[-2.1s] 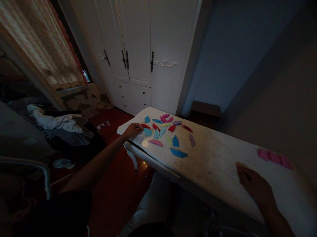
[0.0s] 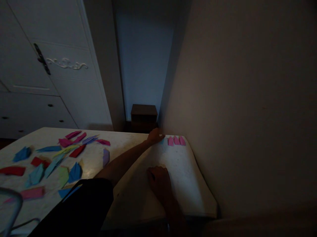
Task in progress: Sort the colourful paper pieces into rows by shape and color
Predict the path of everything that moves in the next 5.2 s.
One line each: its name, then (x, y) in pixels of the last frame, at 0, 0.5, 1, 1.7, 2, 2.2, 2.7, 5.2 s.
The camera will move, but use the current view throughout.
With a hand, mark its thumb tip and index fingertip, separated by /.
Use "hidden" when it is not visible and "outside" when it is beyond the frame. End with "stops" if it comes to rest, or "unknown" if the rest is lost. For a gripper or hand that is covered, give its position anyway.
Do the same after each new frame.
light blue paper boat: (35, 176) (35, 176) (35, 176) (35, 176) (35, 176) (35, 176) (35, 176) outside
right hand: (150, 173)/(147, 173) (151, 173)/(147, 171) (150, 173)/(146, 171) (150, 173)/(146, 171) (150, 173)/(147, 171) (150, 173)/(147, 171) (150, 172)/(147, 172) (9, 175)/(23, 170)

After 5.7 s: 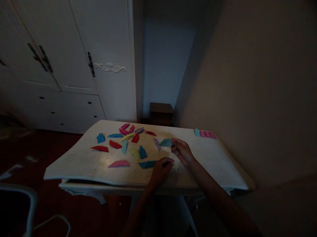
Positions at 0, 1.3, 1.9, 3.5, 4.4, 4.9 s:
light blue paper boat: (166, 143) (192, 131) stops
left hand: (171, 164)/(174, 162) (171, 161)/(171, 160) (172, 160)/(171, 160) (111, 156)/(114, 155) (101, 153)/(101, 144) (106, 150)/(104, 143)
right hand: (172, 141)/(170, 141) (192, 137)/(191, 135) (189, 146)/(184, 143) unknown

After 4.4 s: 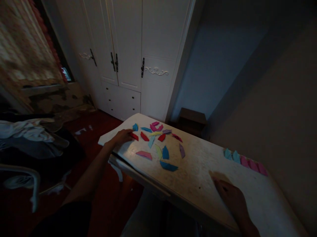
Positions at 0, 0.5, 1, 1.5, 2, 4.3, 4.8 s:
red paper boat: (162, 138) (162, 138) (162, 138) (163, 138) (181, 139) (268, 180) (270, 183)
left hand: (134, 139)/(135, 132) (138, 138)/(137, 131) (158, 139)/(159, 136) (163, 140)/(161, 137) (179, 143)/(178, 140) (265, 183)/(268, 185) (256, 174)/(258, 173)
right hand: (214, 179)/(213, 186) (213, 180)/(213, 184) (213, 179)/(213, 185) (214, 178)/(215, 189) (217, 178)/(217, 190) unknown

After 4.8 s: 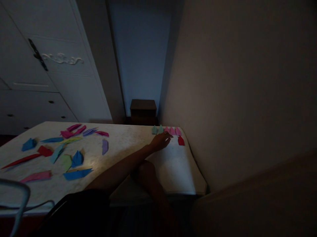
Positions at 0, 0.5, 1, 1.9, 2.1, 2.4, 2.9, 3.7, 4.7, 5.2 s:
magenta paper boat: (67, 134) (67, 134) (67, 134) (67, 134) (68, 134) (66, 134) (73, 132) (160, 147) (168, 141) (166, 142)
left hand: (169, 140)/(173, 138) (118, 157)/(124, 155) (48, 185)/(53, 185) (49, 186)/(51, 188) (49, 185)/(51, 188) (50, 185)/(52, 186) (50, 181)/(55, 184) (105, 176)/(110, 176) (108, 178)/(112, 178) (107, 181)/(112, 179)
right hand: (132, 170)/(134, 171) (132, 167)/(136, 173) (128, 165)/(136, 172) (64, 138)/(62, 137) (68, 138)/(65, 135) (64, 137)/(62, 131) (73, 137)/(73, 128) (158, 152)/(162, 145) (165, 142)/(169, 139) unknown

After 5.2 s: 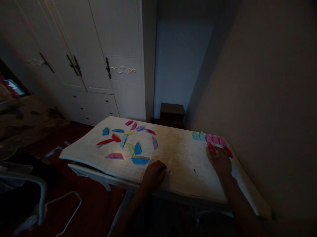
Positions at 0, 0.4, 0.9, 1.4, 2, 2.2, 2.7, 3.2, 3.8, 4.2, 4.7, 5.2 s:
magenta paper boat: (129, 122) (129, 122) (129, 122) (129, 122) (129, 122) (129, 122) (129, 122) (129, 122) (129, 122) (129, 122) (129, 124) (139, 129)
bright blue paper boat: (105, 132) (105, 132) (105, 132) (105, 132) (105, 132) (107, 132) (107, 134) (107, 135) (109, 139) stops
left hand: (163, 171)/(166, 170) (162, 172)/(166, 171) (123, 155)/(127, 154) (103, 145)/(106, 144) (105, 136)/(103, 132) (107, 135)/(106, 131) (106, 137)/(107, 134) (104, 138)/(106, 138) (111, 138)/(108, 138) (125, 127)/(125, 124) (131, 124)/(129, 122) (139, 132)/(139, 126)

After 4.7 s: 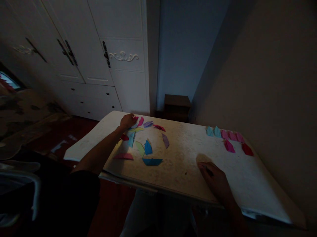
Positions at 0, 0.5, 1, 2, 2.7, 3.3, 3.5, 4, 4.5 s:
magenta paper boat: (229, 146) (229, 146) (229, 146) (229, 146) (232, 143) (239, 147) (240, 147) (239, 147) (242, 148)
magenta paper boat: (135, 119) (148, 126) (207, 146) (225, 141) (228, 141) (236, 144) (236, 143) (235, 145) hidden
left hand: (137, 119)/(135, 117) (149, 129)/(148, 122) (204, 150)/(204, 144) (223, 145)/(217, 139) (231, 147)/(227, 138) (235, 150)/(234, 144) (236, 150)/(233, 143) (235, 149)/(228, 144) (245, 153)/(240, 146)
right hand: (200, 166)/(197, 164) (201, 168)/(196, 165) (201, 167)/(195, 165) (199, 167)/(197, 170) (199, 169)/(197, 171) (200, 169)/(197, 170) stops

